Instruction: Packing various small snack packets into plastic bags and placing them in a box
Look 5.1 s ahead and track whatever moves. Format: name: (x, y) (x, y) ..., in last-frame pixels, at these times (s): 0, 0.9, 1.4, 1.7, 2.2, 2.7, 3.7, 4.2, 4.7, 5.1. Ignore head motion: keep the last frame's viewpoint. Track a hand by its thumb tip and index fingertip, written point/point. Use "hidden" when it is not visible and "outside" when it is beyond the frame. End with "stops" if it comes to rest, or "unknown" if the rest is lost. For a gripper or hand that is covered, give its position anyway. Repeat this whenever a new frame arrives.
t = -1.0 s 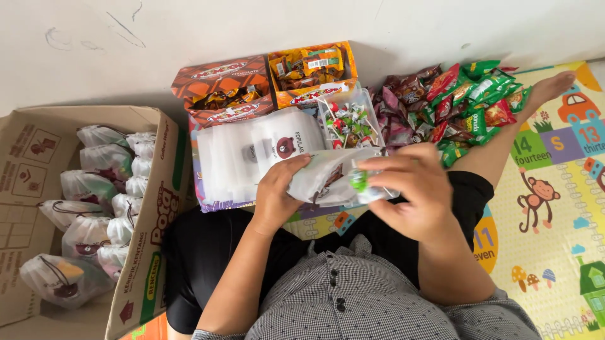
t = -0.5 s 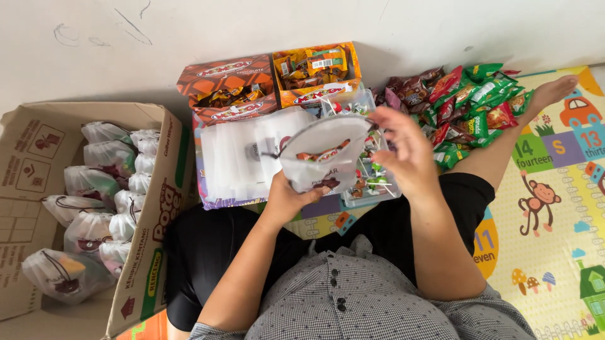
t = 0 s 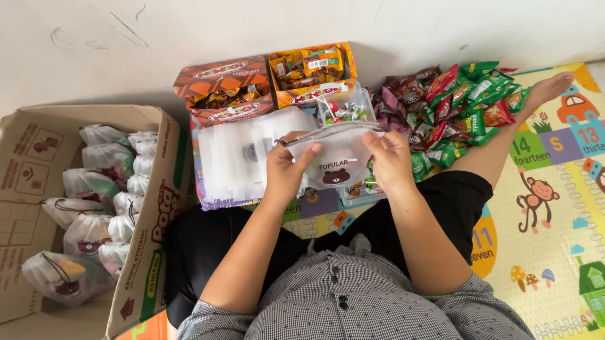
frosted drawstring bag with bear print: (335, 159) (337, 160) (336, 165) (334, 172) (342, 174) (333, 158) (307, 155) (332, 179) (336, 191) (317, 151)
left hand: (318, 148)/(313, 139) (244, 137)/(257, 149) (304, 178)/(283, 124) (343, 190)/(327, 151) (345, 210)/(335, 162) (339, 193)/(319, 156) (318, 178)/(305, 155) (339, 214)/(328, 172) (334, 225)/(327, 192) (329, 193)/(291, 132)
right hand: (363, 133)/(363, 127) (441, 107)/(427, 108) (331, 147)/(336, 137) (329, 146)/(336, 142) (342, 123)/(349, 126) (373, 127)/(375, 99) (336, 182)/(360, 136) (343, 165)/(350, 113) (341, 142)/(344, 125) (309, 198)/(341, 141)

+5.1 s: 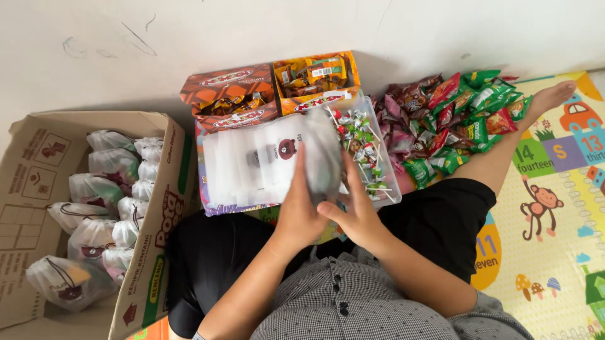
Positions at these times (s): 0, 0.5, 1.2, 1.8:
frosted drawstring bag with bear print: (322, 159) (344, 179) (330, 203) (319, 214)
left hand: (334, 200)/(297, 140) (334, 221)/(322, 178) (335, 230)/(322, 184) (311, 238)/(311, 207)
right hand: (314, 205)/(346, 149) (362, 194)/(344, 163) (333, 185)/(338, 177) (328, 186)/(327, 176)

